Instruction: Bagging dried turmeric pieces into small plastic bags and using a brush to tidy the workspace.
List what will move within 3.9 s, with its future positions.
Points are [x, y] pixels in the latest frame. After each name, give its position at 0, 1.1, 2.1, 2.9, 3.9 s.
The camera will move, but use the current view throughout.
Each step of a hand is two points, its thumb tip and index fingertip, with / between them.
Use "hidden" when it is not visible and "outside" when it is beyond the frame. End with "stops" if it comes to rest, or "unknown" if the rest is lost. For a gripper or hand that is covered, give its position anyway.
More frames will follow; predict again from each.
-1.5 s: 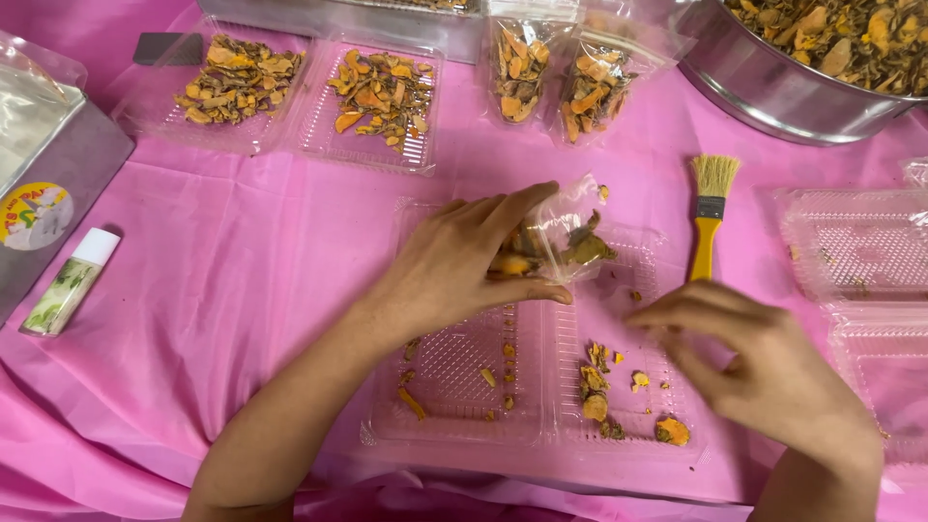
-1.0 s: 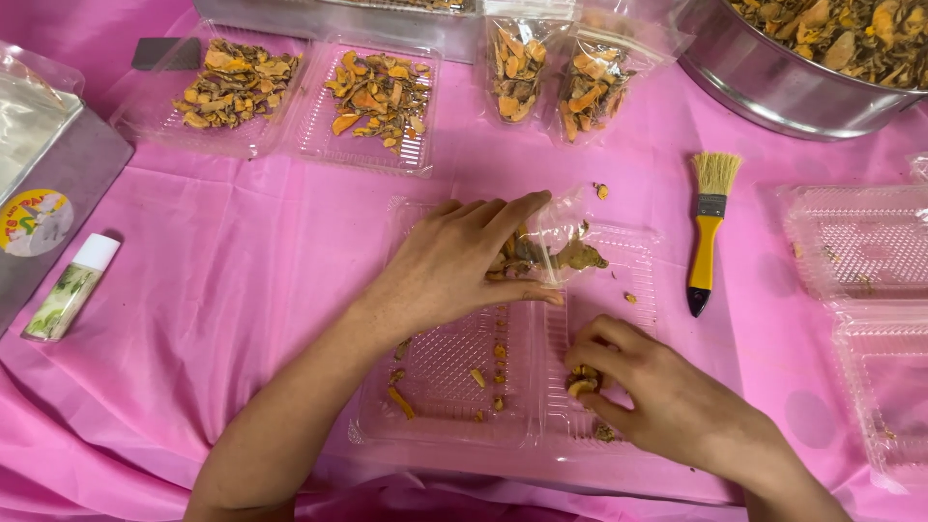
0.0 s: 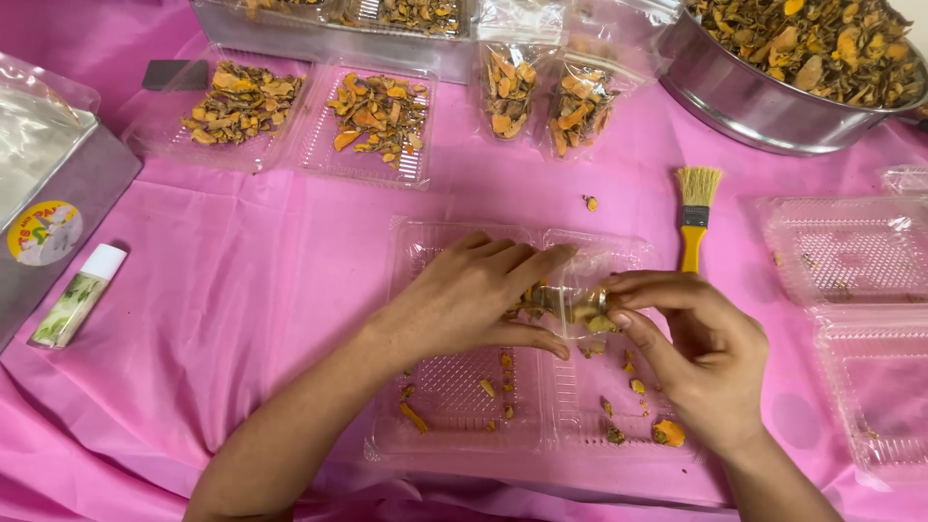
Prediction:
small clear zip bag of turmeric: [560, 297] [557, 287] [560, 293] [554, 293] [567, 327]
left hand: [560, 351]/[563, 252] [552, 346]/[561, 244] [553, 350]/[562, 250] [555, 337]/[559, 238] [554, 389]/[596, 285]
right hand: [617, 323]/[630, 303] [659, 381]/[637, 327] [630, 329]/[625, 326] [594, 397]/[575, 362] [704, 300]/[721, 301]

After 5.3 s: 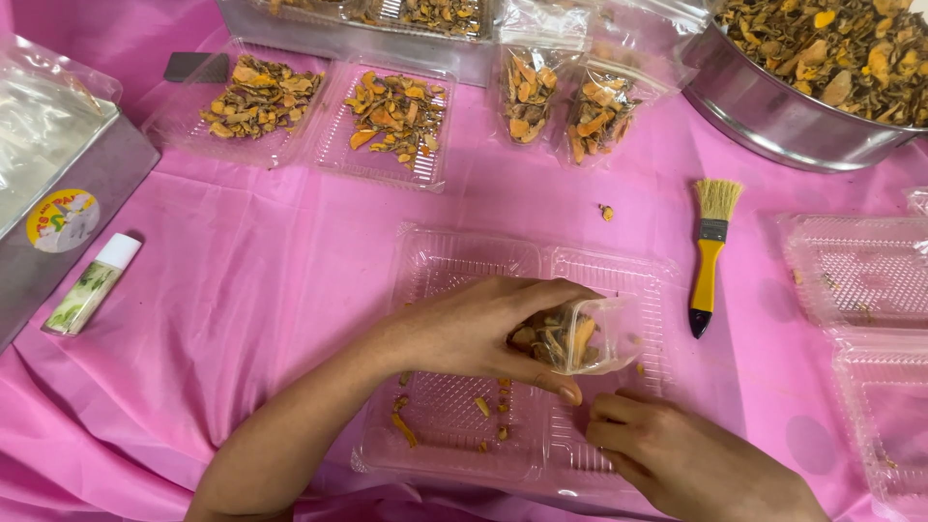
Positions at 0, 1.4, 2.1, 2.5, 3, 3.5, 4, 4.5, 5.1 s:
small clear zip bag of turmeric: [570, 335] [579, 343] [581, 340] [577, 339] [576, 344] [581, 347] [546, 300] [587, 355] [599, 358]
open clear plastic clamshell tray: [536, 360] [536, 360] [536, 360] [536, 360] [536, 360] [536, 360] [536, 360] [536, 360] [570, 389]
round orange turmeric piece: hidden [667, 464] [636, 436] [627, 441] [675, 369] hidden hidden hidden hidden
left hand: [567, 394]/[595, 298] [567, 399]/[600, 306] [574, 399]/[603, 305] [572, 395]/[599, 306] [573, 401]/[609, 306] [575, 407]/[612, 307] [528, 357]/[576, 267] [560, 414]/[606, 328] [558, 417]/[616, 318]
right hand: [589, 454]/[592, 457] [666, 474]/[665, 439] [632, 444]/[647, 455] [611, 448]/[614, 454] [663, 385]/[684, 364] [657, 367]/[683, 337] [639, 364]/[655, 304] [641, 379]/[645, 313] [665, 373]/[675, 354]

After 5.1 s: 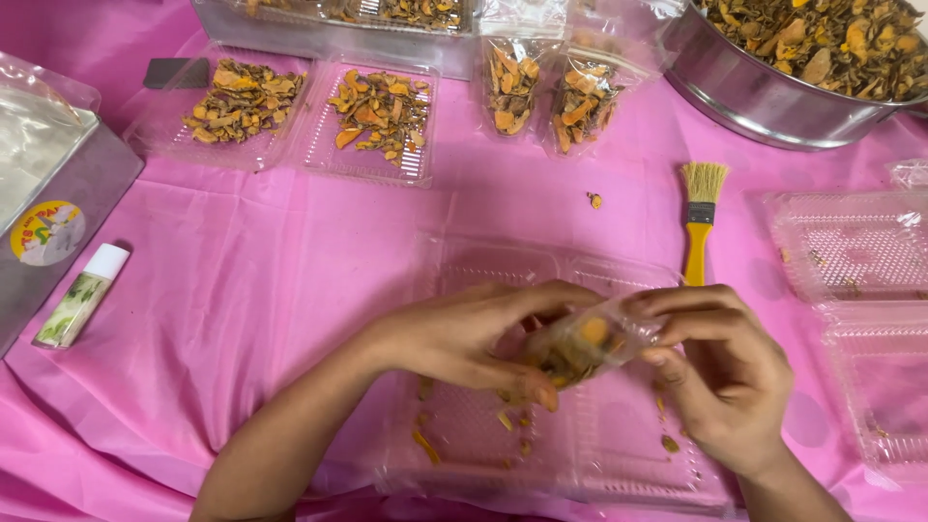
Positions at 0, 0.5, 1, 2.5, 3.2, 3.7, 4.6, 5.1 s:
small clear zip bag of turmeric: [587, 342] [671, 307] [641, 311] [637, 327] [631, 312] [609, 325] [594, 312] [665, 336]
open clear plastic clamshell tray: [558, 374] [547, 383] [543, 321] [511, 334] [521, 322] stops
flat orange turmeric slice: hidden hidden hidden hidden [517, 238] [607, 348] [586, 312] hidden
left hand: [548, 402]/[602, 302] [431, 319]/[453, 308] [427, 265]/[430, 261] [373, 265]/[404, 264] [503, 256]/[500, 250] [591, 361]/[590, 358] [574, 335]/[555, 353] [586, 344]/[582, 287]
right hand: [652, 354]/[661, 334] [788, 306]/[813, 305] [671, 339]/[683, 312] [648, 376]/[674, 294] [647, 349]/[642, 285] [620, 358]/[592, 316] [621, 354]/[579, 328] [668, 357]/[732, 266]

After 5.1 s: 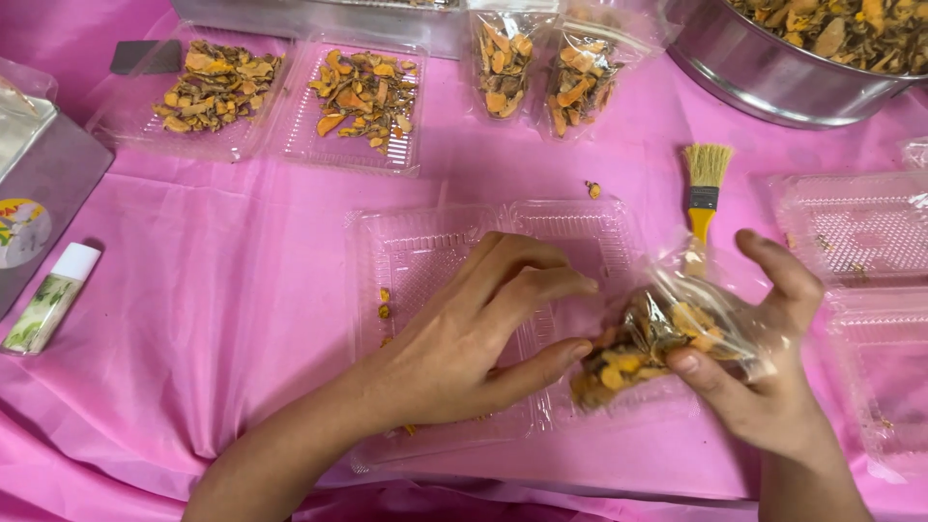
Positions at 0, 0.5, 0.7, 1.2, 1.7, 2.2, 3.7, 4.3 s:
small clear zip bag of turmeric: [670, 334] [645, 338] [637, 336] [650, 365] [642, 338] [641, 340] [641, 355] [638, 345]
left hand: [586, 348]/[582, 288] [587, 410]/[607, 257] [578, 398]/[612, 260] [570, 413]/[639, 311] [569, 396]/[624, 277] [568, 395]/[625, 282] [570, 410]/[633, 296] [581, 397]/[643, 319]
right hand: [672, 355]/[743, 260] [657, 367]/[688, 324] [664, 362]/[690, 313] [649, 400]/[633, 350] [678, 373]/[699, 328] [739, 379]/[713, 326] [799, 453]/[698, 391] [698, 380]/[711, 370]

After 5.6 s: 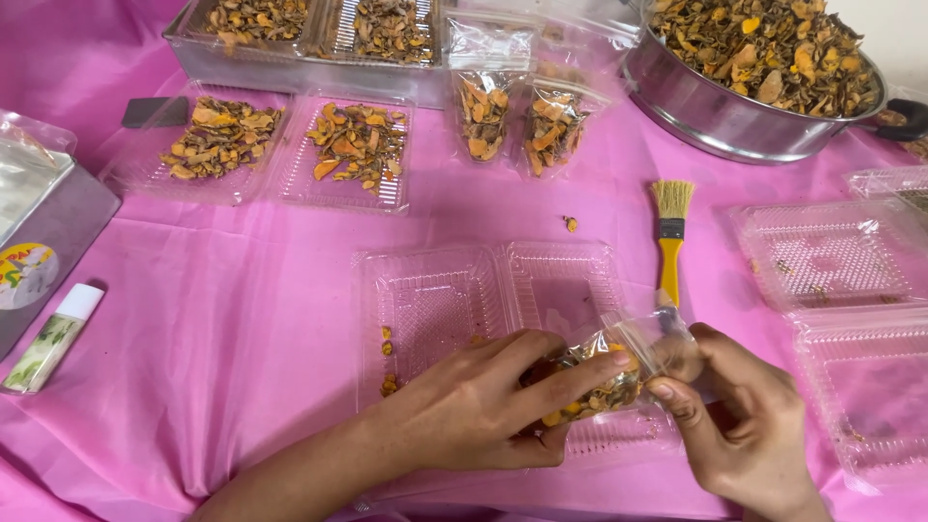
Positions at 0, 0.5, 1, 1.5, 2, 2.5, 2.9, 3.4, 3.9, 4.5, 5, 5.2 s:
small clear zip bag of turmeric: [612, 371] [615, 383] [615, 396] [619, 406] [607, 389] [615, 410] [618, 428] [622, 439] [615, 431] [609, 371] [601, 383] [601, 364]
left hand: [553, 417]/[615, 360] [554, 428]/[619, 376] [548, 434]/[626, 389] [545, 448]/[631, 400] [546, 440]/[626, 380] [543, 445]/[628, 403] [546, 457]/[639, 420] [550, 466]/[620, 409] [541, 461]/[620, 392] [544, 415]/[598, 338] [527, 416]/[597, 353] [530, 388]/[580, 318]
right hand: [655, 385]/[655, 367] [646, 395]/[647, 381] [652, 410]/[646, 390] [652, 414]/[643, 400] [641, 393]/[632, 367] [637, 390]/[621, 383] [636, 400]/[648, 412] [638, 404]/[662, 429] [650, 394]/[657, 409] [646, 393]/[649, 415] [632, 373]/[638, 390] [638, 364]/[642, 368]

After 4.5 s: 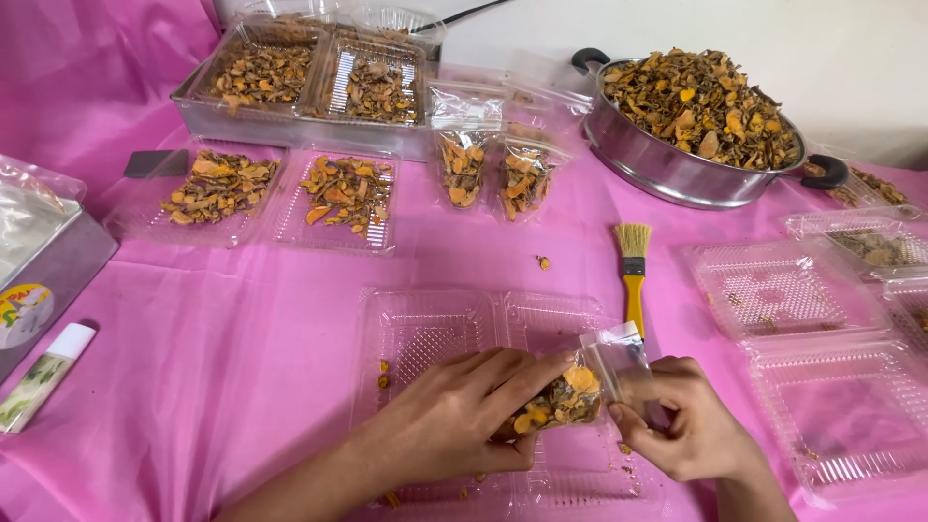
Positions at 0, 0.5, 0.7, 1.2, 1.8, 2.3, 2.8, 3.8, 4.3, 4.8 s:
small clear zip bag of turmeric: [577, 389] [572, 400] [571, 382] [659, 244] [579, 181] stops
open clear plastic clamshell tray: [508, 406] [508, 406] [508, 406] [508, 406] [508, 406] [508, 406] [492, 413] hidden hidden [824, 364]
left hand: [522, 434]/[565, 357] [506, 437]/[565, 372] [508, 410]/[549, 341] [460, 329]/[458, 279] [440, 318]/[444, 296] [435, 309]/[435, 273] [410, 288]/[396, 261] [403, 271]/[392, 253] [405, 269]/[391, 248] [396, 269]/[381, 246]
right hand: [614, 412]/[617, 432] [599, 393]/[606, 409] [605, 385]/[610, 390] [732, 251]/[708, 252] [627, 149]/[617, 148] [620, 224]/[630, 183] [567, 333]/[570, 319] unknown

